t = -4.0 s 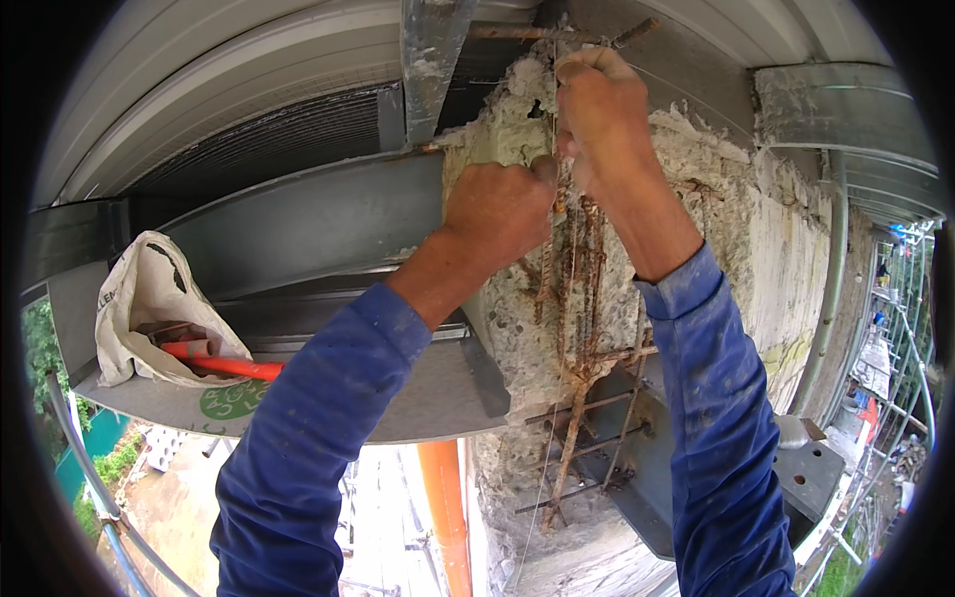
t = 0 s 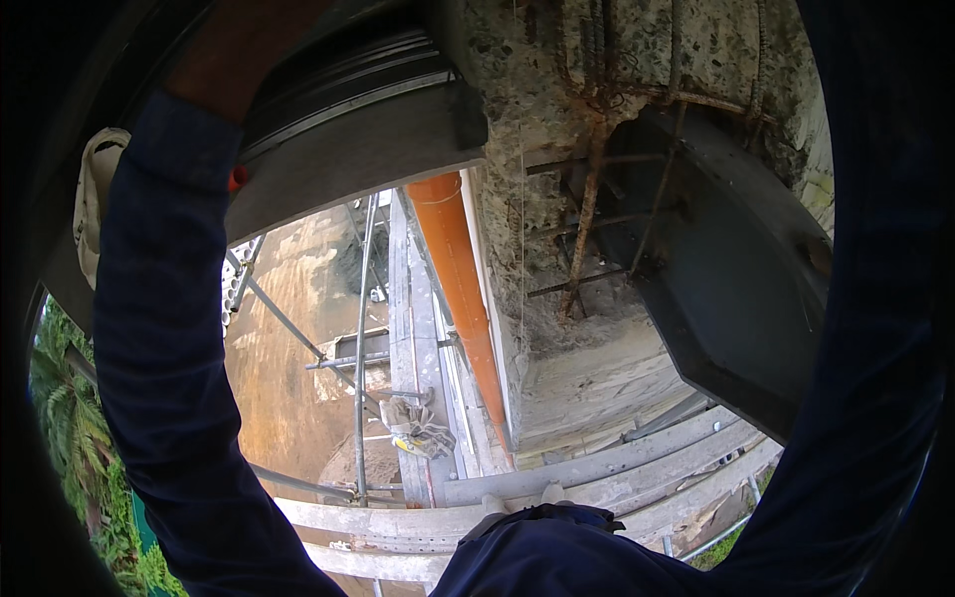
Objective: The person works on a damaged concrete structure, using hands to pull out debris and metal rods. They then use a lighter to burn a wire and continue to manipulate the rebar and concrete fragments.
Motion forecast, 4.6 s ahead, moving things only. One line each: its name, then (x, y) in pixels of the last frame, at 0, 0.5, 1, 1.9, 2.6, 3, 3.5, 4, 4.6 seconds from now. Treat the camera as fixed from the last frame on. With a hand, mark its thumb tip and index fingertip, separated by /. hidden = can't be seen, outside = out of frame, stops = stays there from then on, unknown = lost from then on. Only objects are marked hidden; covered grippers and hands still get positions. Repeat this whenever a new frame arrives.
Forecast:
thin white string line: (521, 194) outside hidden hidden hidden hidden hidden hidden hidden

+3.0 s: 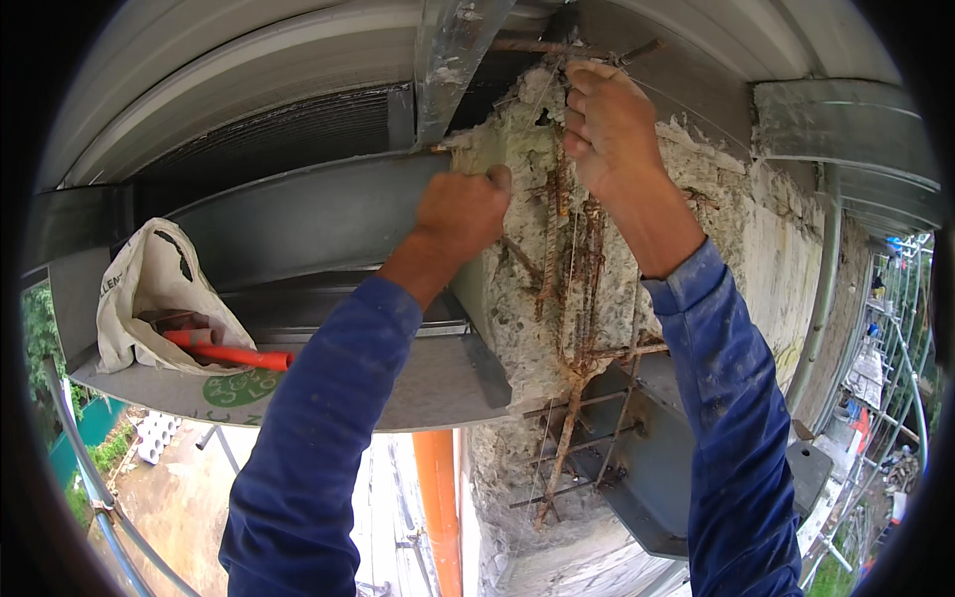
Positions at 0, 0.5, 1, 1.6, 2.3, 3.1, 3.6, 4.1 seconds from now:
thin white string line: (537, 119) (538, 115) (550, 110) (533, 77) (526, 66) (544, 152) (572, 129) (580, 42)
left hand: (486, 204)/(489, 177) (491, 208)/(495, 184) (496, 193)/(499, 174) (494, 138)/(491, 132) (501, 127)/(503, 122) (508, 238)/(510, 220) (556, 221)/(562, 215) outside
right hand: (578, 76)/(572, 74) (586, 63)/(575, 67) (586, 61)/(582, 60) (579, 60)/(568, 39) (578, 60)/(565, 45) (556, 82)/(563, 48) (583, 93)/(575, 55) (584, 88)/(586, 46)

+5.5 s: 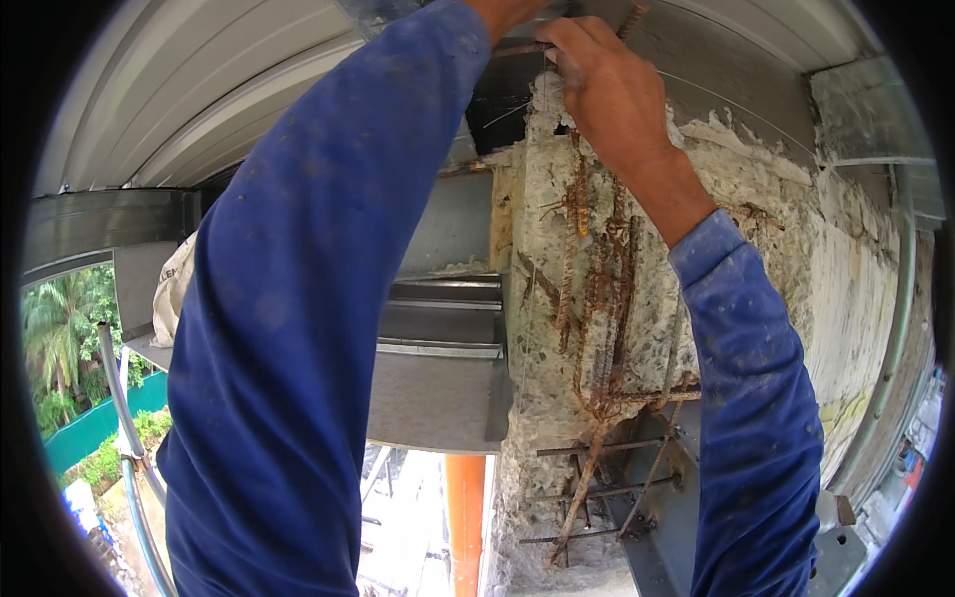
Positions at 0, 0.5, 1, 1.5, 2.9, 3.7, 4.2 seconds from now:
thin white string line: (528, 99) (525, 97) (502, 490) (564, 130) (516, 103) (533, 93) (523, 99)
left hand: outside outside (588, 36)/(581, 33) (552, 56)/(575, 57) (467, 158)/(495, 156) outside outside/(556, 17)
right hand: (560, 57)/(544, 37) (571, 62)/(546, 38) (578, 76)/(555, 45) (569, 56)/(546, 36) (563, 69)/(544, 38) (561, 62)/(558, 35) (556, 55)/(543, 33)

